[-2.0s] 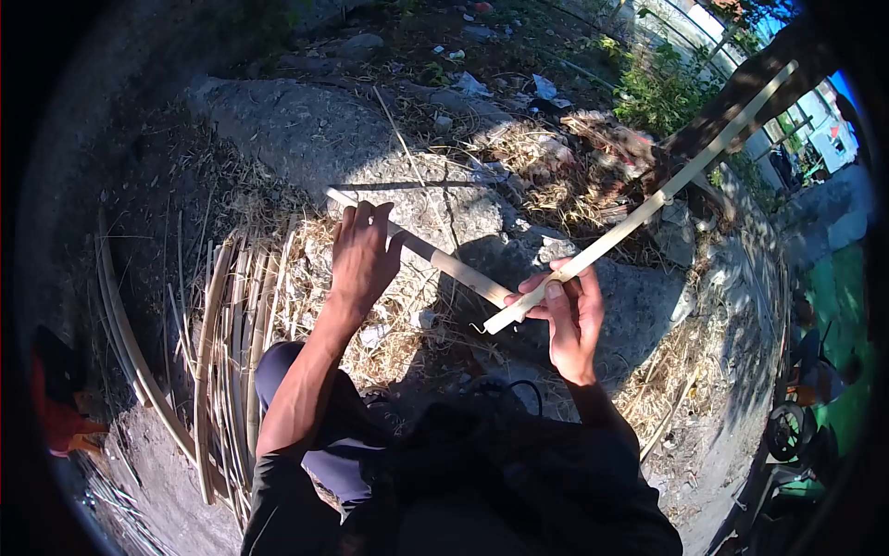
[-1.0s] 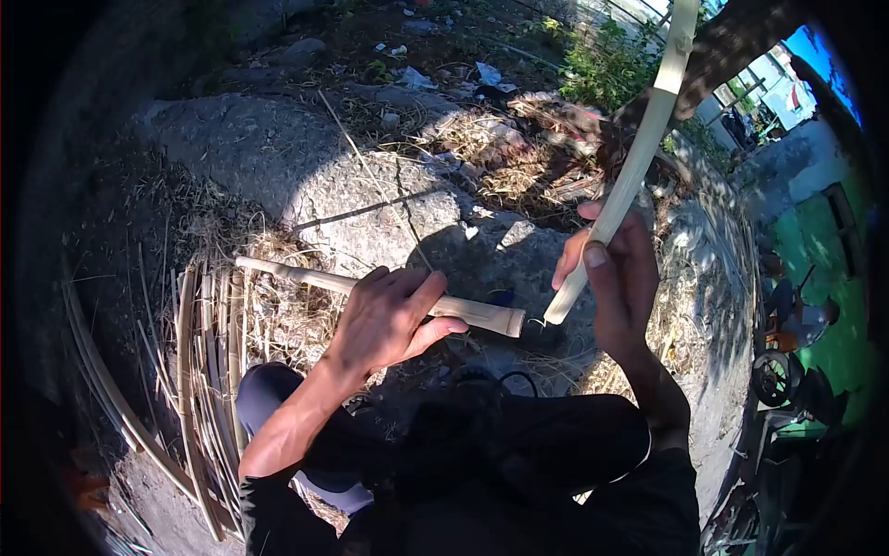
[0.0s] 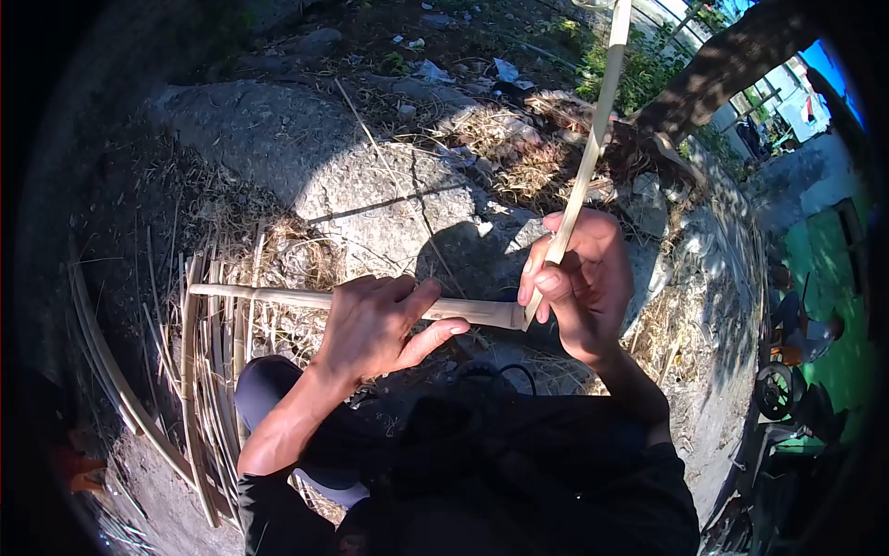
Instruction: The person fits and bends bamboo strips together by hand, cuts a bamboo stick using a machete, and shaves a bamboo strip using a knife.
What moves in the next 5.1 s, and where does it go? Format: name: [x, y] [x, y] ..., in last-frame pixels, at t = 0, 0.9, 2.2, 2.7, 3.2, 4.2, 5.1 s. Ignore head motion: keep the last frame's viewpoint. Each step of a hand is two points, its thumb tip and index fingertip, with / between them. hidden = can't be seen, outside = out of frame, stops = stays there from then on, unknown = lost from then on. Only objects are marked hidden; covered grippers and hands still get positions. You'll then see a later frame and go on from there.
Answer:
tapered bamboo strip with a flared end: [354, 302] [351, 297] [376, 289] [389, 290] stops
long pale bamboo strip: [590, 156] [592, 158] [547, 169] [509, 179] [505, 185] [501, 185] [516, 187]
left hand: [464, 328]/[425, 302] [464, 331]/[425, 301] [456, 339]/[439, 304] [459, 355]/[446, 311] [462, 363]/[439, 320] stops
right hand: [536, 276]/[550, 220] [539, 282]/[552, 227] [500, 305]/[533, 243] [490, 328]/[511, 259] [487, 348]/[518, 273] [486, 348]/[512, 273] [501, 319]/[514, 258]

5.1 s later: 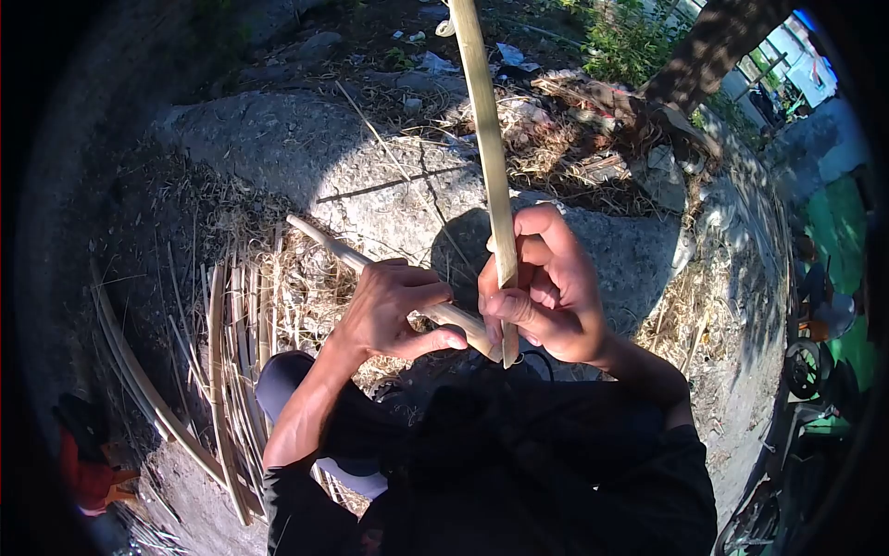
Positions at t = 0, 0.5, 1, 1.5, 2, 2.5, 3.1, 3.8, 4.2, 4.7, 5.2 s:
tapered bamboo strip with a flared end: [389, 282] [374, 278] [374, 278] [379, 282] [385, 287] [380, 287] [380, 287] [319, 285] [313, 291] [306, 299] [304, 297]
long pale bamboo strip: [493, 167] [487, 164] [493, 159] [491, 160] [484, 163] [476, 166] [490, 165] [672, 170] [686, 225] [687, 290] [687, 235]
left hand: [464, 349]/[438, 306] [461, 344]/[422, 307] [461, 341]/[429, 303] [462, 342]/[437, 301] [464, 345]/[437, 307] [466, 348]/[435, 313] [462, 344]/[438, 308] [448, 316]/[406, 287] [442, 311]/[404, 283] [438, 300]/[409, 258] [437, 301]/[406, 263]
right hand: [488, 304]/[499, 240] [492, 299]/[498, 239] [493, 292]/[502, 228] [489, 297]/[499, 233] [492, 302]/[498, 242] [494, 300]/[492, 248] [496, 305]/[496, 247] [537, 294]/[539, 256] [529, 296]/[539, 258] [516, 300]/[531, 275] [526, 278]/[547, 249]

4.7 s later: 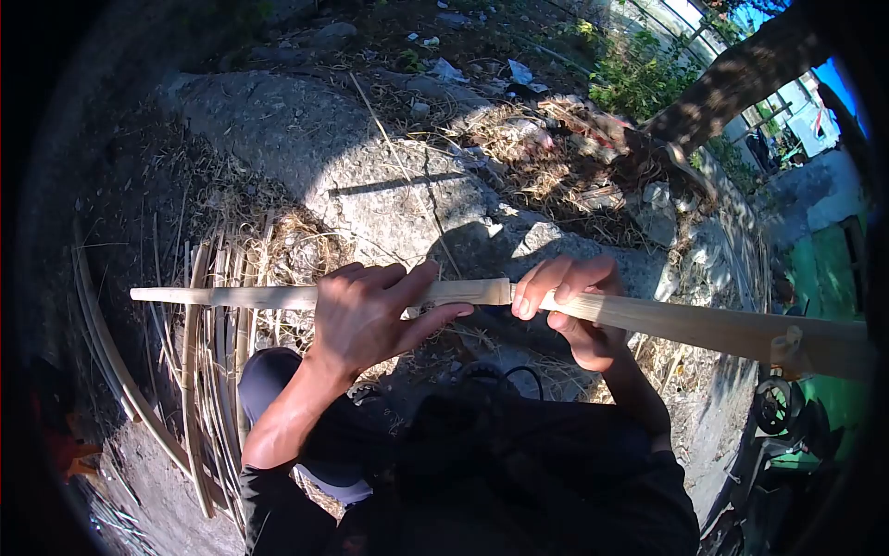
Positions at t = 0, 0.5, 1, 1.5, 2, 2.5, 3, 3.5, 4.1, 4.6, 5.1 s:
tapered bamboo strip with a flared end: [317, 297] [315, 295] [320, 297] [315, 298] [318, 298] [317, 298] [318, 297] [321, 298] [324, 297] [329, 297] [343, 295]
long pale bamboo strip: [702, 327] [707, 280] [709, 275] [708, 272] [711, 271] [711, 261] [713, 255] [706, 225] [698, 211] [686, 190] [595, 166]
left hand: [454, 313]/[430, 268] [454, 314]/[427, 272] [461, 320]/[436, 284] [462, 322]/[428, 290] [463, 323]/[430, 291] [463, 322]/[432, 290] [465, 325]/[433, 288] [471, 330]/[435, 294] [469, 333]/[436, 299] [470, 339]/[441, 302] [472, 356]/[443, 320]
right hand: [549, 322]/[565, 301] [558, 303]/[582, 278] [547, 309]/[570, 286] [543, 311]/[557, 281] [541, 311]/[550, 292] [544, 308]/[549, 286] [541, 312]/[551, 281] [536, 314]/[546, 266] [535, 317]/[546, 271] [538, 317]/[551, 266] [528, 313]/[541, 265]

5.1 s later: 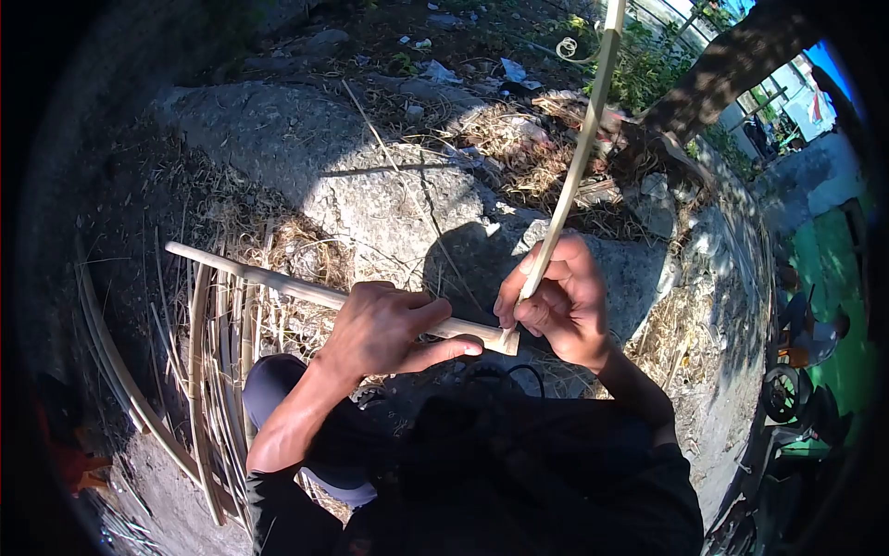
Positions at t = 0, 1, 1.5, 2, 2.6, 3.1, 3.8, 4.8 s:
tapered bamboo strip with a flared end: [338, 300] [341, 299] [324, 317] [325, 308] [350, 289] [310, 300] [337, 317] [398, 328]
long pale bamboo strip: [579, 160] [619, 164] [555, 127] [510, 194] [507, 217] stops
machete with a wooden handle: hidden hidden [484, 316] [484, 316] [484, 316] [476, 314] [518, 249] [518, 236]
left hand: [467, 356]/[437, 322] [462, 352]/[437, 306] [427, 304]/[397, 293] [423, 293]/[394, 274] [452, 306]/[422, 270] [429, 276]/[401, 277] [450, 271]/[424, 272] [470, 261]/[463, 273]
right hand: [517, 311]/[528, 263] [537, 311]/[555, 262] [570, 259]/[574, 251] [575, 312]/[583, 294] [549, 357]/[556, 336] [525, 378]/[537, 373] [527, 336]/[532, 340] [504, 296]/[497, 307]

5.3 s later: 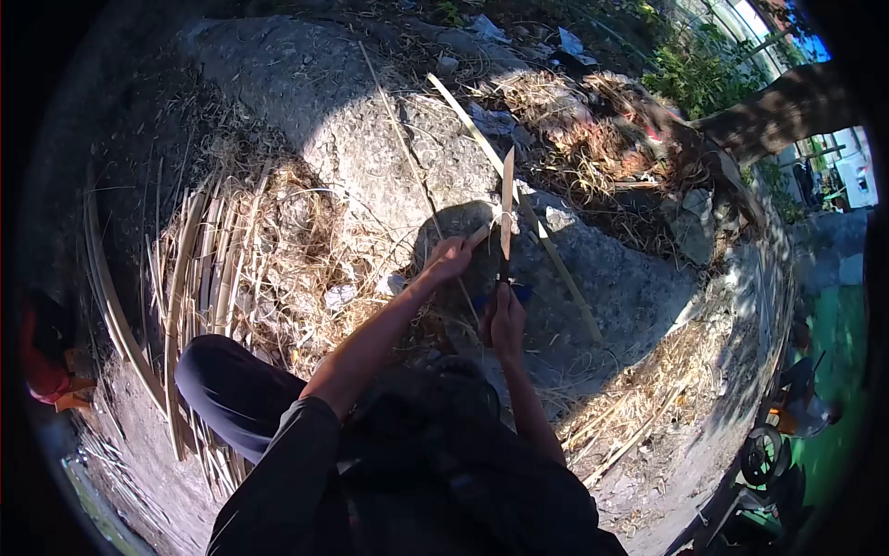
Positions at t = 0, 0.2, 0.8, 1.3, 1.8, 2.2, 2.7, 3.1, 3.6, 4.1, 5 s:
tapered bamboo strip with a flared end: [403, 292] [419, 281] [432, 274] [423, 286] [426, 263] [402, 215] [298, 361] [186, 344] [212, 375] [277, 314] [264, 307]
machete with a wooden handle: [506, 239] [512, 234] [519, 228] [520, 235] [536, 236] [631, 247] [780, 245] [795, 154] [461, 188] [401, 216] [280, 235]
left hand: [473, 239]/[466, 248] [484, 231]/[480, 237] [495, 225]/[496, 223] [473, 251]/[462, 261] [454, 243]/[452, 224] [489, 191]/[455, 203] [362, 313]/[318, 371] [303, 331]/[219, 364] [293, 402]/[290, 379] [356, 349]/[363, 324] [343, 353]/[346, 309]
right hand: [508, 284]/[490, 297] [509, 281]/[492, 295] [510, 274]/[495, 288] [514, 275]/[497, 289] [523, 285]/[512, 301] [564, 311]/[558, 319] [647, 401]/[650, 366] [612, 391]/[669, 365] [396, 402]/[433, 371] [443, 415]/[461, 418] [390, 455]/[401, 433]

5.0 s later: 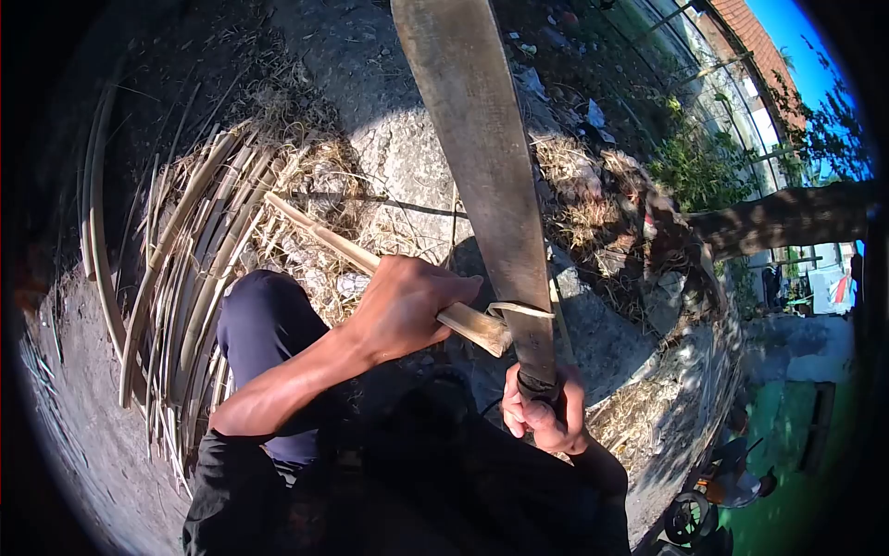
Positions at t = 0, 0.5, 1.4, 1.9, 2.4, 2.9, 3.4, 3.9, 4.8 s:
tapered bamboo strip with a flared end: [378, 267] [365, 262] [361, 252] [378, 241] [395, 180] [377, 174] [379, 243] [327, 279] [294, 277]
machete with a wooden handle: [503, 215] [487, 205] [529, 187] [696, 220] [559, 231] [582, 244] [543, 239] [566, 256] [538, 275]
left hand: [447, 326]/[474, 289] [433, 320]/[464, 288] [427, 297]/[433, 265] [452, 332]/[482, 317] [461, 325]/[500, 311] [446, 261]/[436, 182] [478, 339]/[466, 296] [466, 326]/[432, 302] [422, 273]/[420, 264]
right hand: [515, 405]/[509, 394] [512, 412]/[491, 380] [511, 383]/[496, 364] [571, 347]/[598, 322] [512, 376]/[532, 351] [511, 369]/[534, 351] [504, 362]/[515, 339] [522, 333]/[527, 328] [520, 334]/[518, 345]

